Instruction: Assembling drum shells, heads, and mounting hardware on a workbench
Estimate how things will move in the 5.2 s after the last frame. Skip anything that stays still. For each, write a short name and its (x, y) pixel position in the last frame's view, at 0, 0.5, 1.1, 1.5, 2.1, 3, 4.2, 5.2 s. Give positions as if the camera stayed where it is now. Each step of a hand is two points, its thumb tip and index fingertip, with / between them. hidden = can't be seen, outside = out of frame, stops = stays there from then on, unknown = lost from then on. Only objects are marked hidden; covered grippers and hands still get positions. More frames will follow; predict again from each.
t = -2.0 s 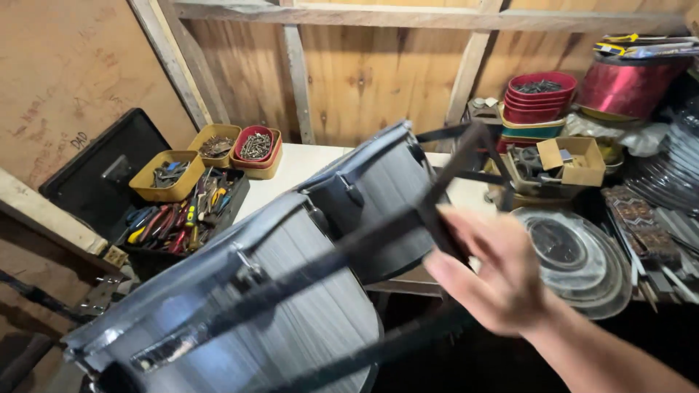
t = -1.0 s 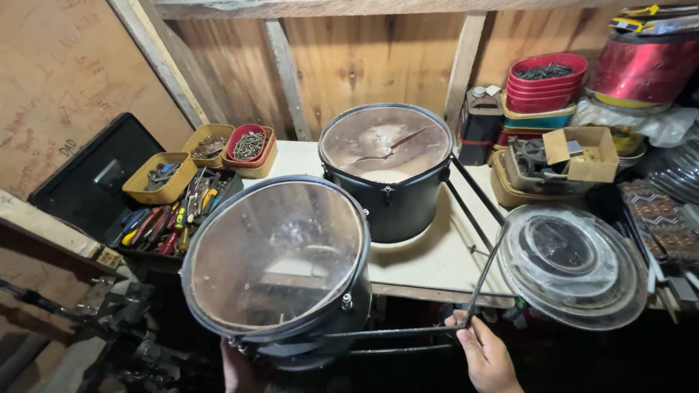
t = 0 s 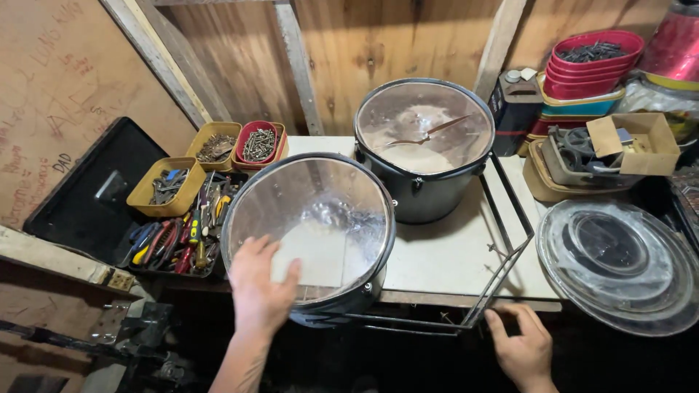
pair of drums on metal carrier frame: (374, 191) (366, 191) (359, 189) (356, 191) (356, 191) (356, 191) (356, 191) (365, 188)
left hand: (297, 260)/(278, 242) (339, 277)/(313, 239) (337, 280)/(311, 236) (335, 276)/(308, 244) (331, 272)/(312, 239) (327, 273)/(311, 242) (319, 280)/(310, 264) (275, 289)/(241, 296)
right hand: (490, 312)/(495, 309) (424, 290)/(435, 286) (427, 288)/(438, 282) (427, 287)/(438, 283) (427, 286)/(438, 282) (428, 285)/(439, 280) (429, 284)/(437, 279) (456, 323)/(456, 307)

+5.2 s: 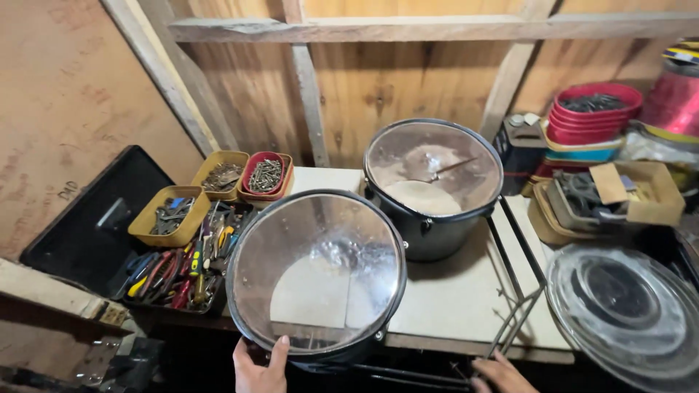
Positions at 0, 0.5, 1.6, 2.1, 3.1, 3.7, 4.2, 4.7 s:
pair of drums on metal carrier frame: (380, 229) (378, 228) (388, 211) (388, 211) (388, 211) (388, 211) (389, 214) (380, 218)
slim metal socket wrench: hidden hidden hidden hidden hidden hidden (155, 177) (232, 195)
left hand: (285, 335)/(246, 341) (271, 336)/(255, 345) (235, 149)/(229, 142) (157, 182)/(154, 180) (193, 209)/(180, 211) unknown
right hand: (474, 379)/(474, 360) (513, 314)/(541, 283) (406, 371)/(413, 359) (402, 360)/(429, 331) (397, 370)/(411, 332) (397, 373)/(410, 338) (395, 351)/(415, 354) (350, 351)/(376, 363)

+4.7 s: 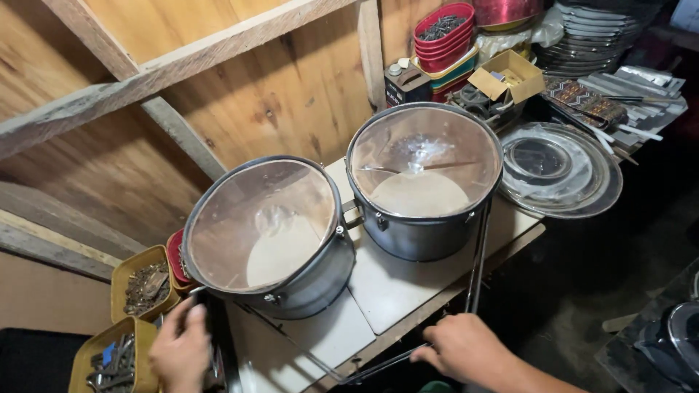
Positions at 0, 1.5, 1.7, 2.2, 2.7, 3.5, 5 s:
slim metal socket wrench: (188, 298) (362, 218) (363, 221) (366, 222) (370, 222) (352, 249) (405, 152)
left hand: (197, 307)/(190, 297) (363, 226)/(363, 219) (365, 227)/(366, 218) (368, 226)/(370, 220) (368, 227)/(371, 222) (343, 278)/(338, 263) (404, 163)/(408, 157)
right hand: (411, 354)/(438, 345) (432, 270)/(433, 263) (432, 269)/(433, 263) (432, 269)/(434, 263) (433, 269)/(434, 263) (429, 270)/(433, 263) (434, 275)/(435, 268)

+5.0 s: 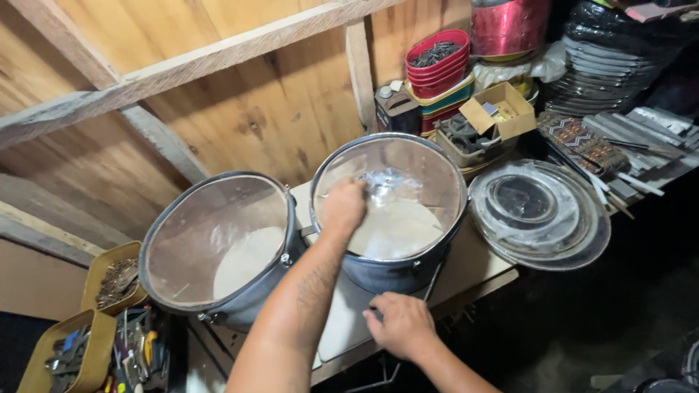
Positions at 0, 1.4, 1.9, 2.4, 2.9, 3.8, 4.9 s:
slim metal socket wrench: (362, 183) (298, 232) (293, 250) (292, 264) (347, 287) (370, 208) (305, 244)
left hand: (358, 195)/(365, 188) (294, 236)/(285, 222) (280, 264)/(271, 254) (267, 299)/(274, 287) (366, 323)/(353, 297) (369, 214)/(368, 211) (294, 248)/(288, 243)
right hand: (367, 315)/(372, 307) (367, 317)/(372, 311) (368, 320)/(372, 312) (371, 332)/(375, 324) (367, 302)/(358, 288) (399, 220)/(399, 209) (396, 225)/(400, 218)

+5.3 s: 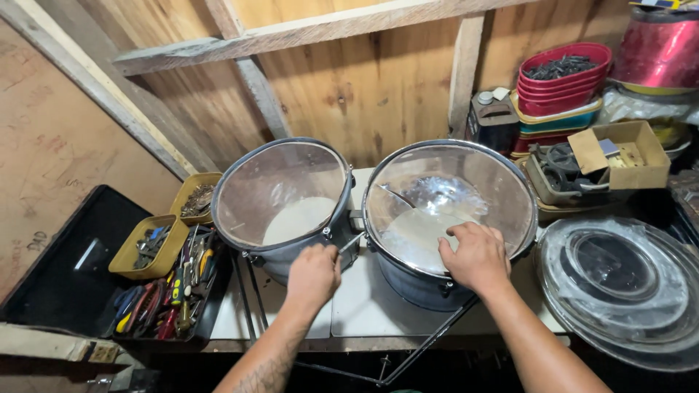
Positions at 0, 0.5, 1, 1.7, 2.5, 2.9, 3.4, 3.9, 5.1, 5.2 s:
slim metal socket wrench: (346, 248) (364, 275) (357, 230) (359, 233) (364, 250) (372, 238) (378, 236) (383, 241) (354, 247) (354, 249)
left hand: (339, 260)/(335, 261) (368, 256)/(369, 259) (356, 223)/(358, 219) (357, 234)/(359, 237) (378, 283)/(375, 265) (420, 256)/(419, 251) (386, 246)/(391, 239) (386, 252)/(388, 245) (350, 258)/(343, 259) (353, 257)/(344, 258)

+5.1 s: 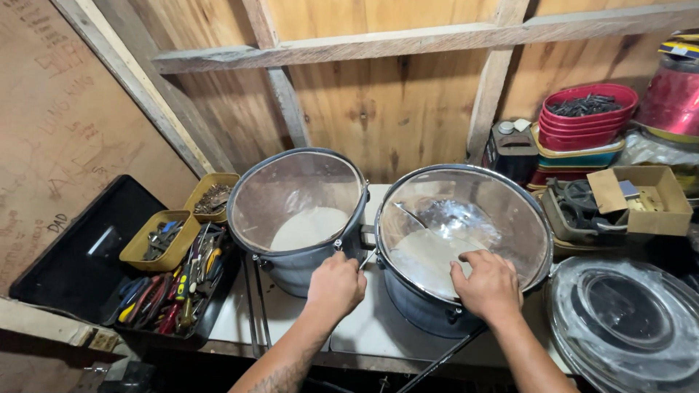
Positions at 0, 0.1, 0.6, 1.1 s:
slim metal socket wrench: (364, 263) (363, 265) (372, 255) (371, 248)
left hand: (359, 274)/(352, 274) (363, 274)/(353, 273) (373, 258)/(375, 258) (367, 253)/(372, 248)

